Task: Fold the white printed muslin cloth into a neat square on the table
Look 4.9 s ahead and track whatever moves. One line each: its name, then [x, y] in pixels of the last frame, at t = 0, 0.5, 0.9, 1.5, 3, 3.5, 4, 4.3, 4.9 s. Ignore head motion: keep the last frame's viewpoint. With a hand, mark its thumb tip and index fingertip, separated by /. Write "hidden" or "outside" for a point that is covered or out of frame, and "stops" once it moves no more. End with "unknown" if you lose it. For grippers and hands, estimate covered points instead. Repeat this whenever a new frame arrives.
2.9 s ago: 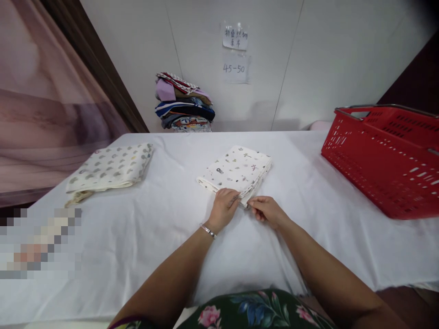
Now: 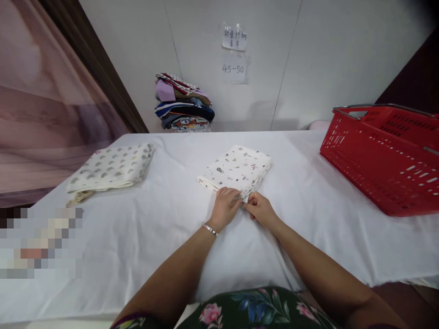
right hand: [245, 205]/[249, 204] [247, 202]/[248, 204] [248, 202]/[245, 203] [252, 207]/[252, 208] [247, 199]/[247, 202] [248, 202]/[246, 202] [251, 203]/[251, 206] [245, 201]/[243, 208] [242, 200]/[240, 207]

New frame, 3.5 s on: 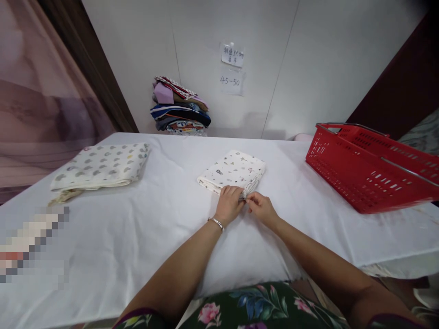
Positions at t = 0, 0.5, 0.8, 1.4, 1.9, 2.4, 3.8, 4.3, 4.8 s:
left hand: [243, 201]/[245, 192] [242, 197]/[243, 190] [242, 197]/[243, 191] [241, 195]/[242, 189] [241, 195]/[243, 189] [243, 197]/[245, 191] [243, 206]/[247, 197] [202, 190]/[202, 180] [202, 183]/[205, 179]
right hand: [248, 201]/[246, 201] [250, 203]/[249, 205] [244, 201]/[242, 207] [241, 200]/[239, 207] [243, 200]/[242, 204] [246, 202]/[248, 202] [246, 195]/[247, 191] [247, 195]/[249, 189] [245, 199]/[247, 192]

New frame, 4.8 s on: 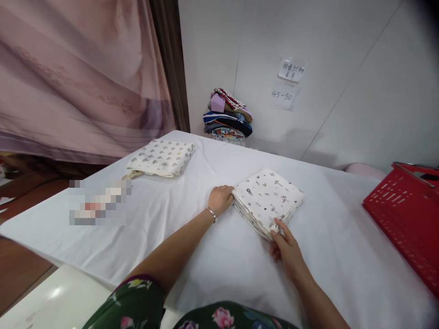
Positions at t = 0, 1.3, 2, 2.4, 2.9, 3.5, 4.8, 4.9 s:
white printed muslin cloth: [268, 200] [254, 207] [253, 208] [249, 210] [250, 210] [245, 201] [245, 198] [245, 197]
left hand: [231, 194]/[235, 191] [242, 210]/[243, 198] [251, 222]/[252, 206] [255, 189]/[251, 178] [253, 189]/[250, 179] [232, 187]/[226, 177] [241, 227]/[238, 227] [240, 226]/[237, 228]
right hand: [272, 229]/[275, 220] [271, 254]/[268, 236] [256, 209]/[262, 198] [261, 190]/[270, 182] [264, 190]/[270, 183] [280, 230]/[279, 221] [257, 215]/[250, 213] [257, 216]/[250, 213]

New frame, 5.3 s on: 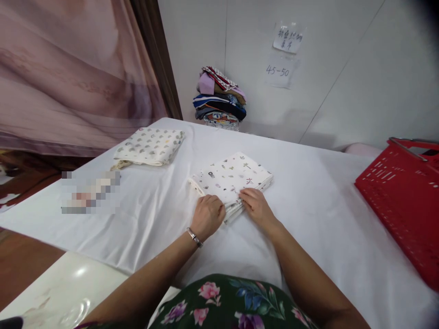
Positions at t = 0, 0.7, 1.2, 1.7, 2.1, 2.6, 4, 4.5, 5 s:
left hand: [223, 206]/[222, 212] [225, 206]/[223, 213] [225, 206]/[223, 212] [228, 214]/[224, 214] [226, 208]/[223, 213] [226, 211]/[223, 213] [225, 216]/[228, 214] [225, 220]/[229, 213] [224, 222]/[231, 212]

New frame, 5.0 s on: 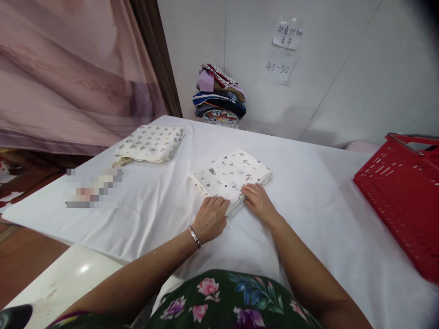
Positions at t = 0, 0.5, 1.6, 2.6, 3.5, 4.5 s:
white printed muslin cloth: [231, 179] [231, 179] [231, 179] [226, 179] [234, 179] [246, 178]
left hand: [223, 216]/[231, 207] [223, 209]/[229, 201] [227, 217]/[233, 214] [225, 217]/[235, 214] [231, 218]/[238, 212] [243, 216]/[250, 209]
right hand: [245, 199]/[239, 192] [245, 197]/[239, 191] [246, 198]/[239, 195] [252, 178]/[256, 169] [264, 170]/[267, 175] [274, 170]/[279, 175]

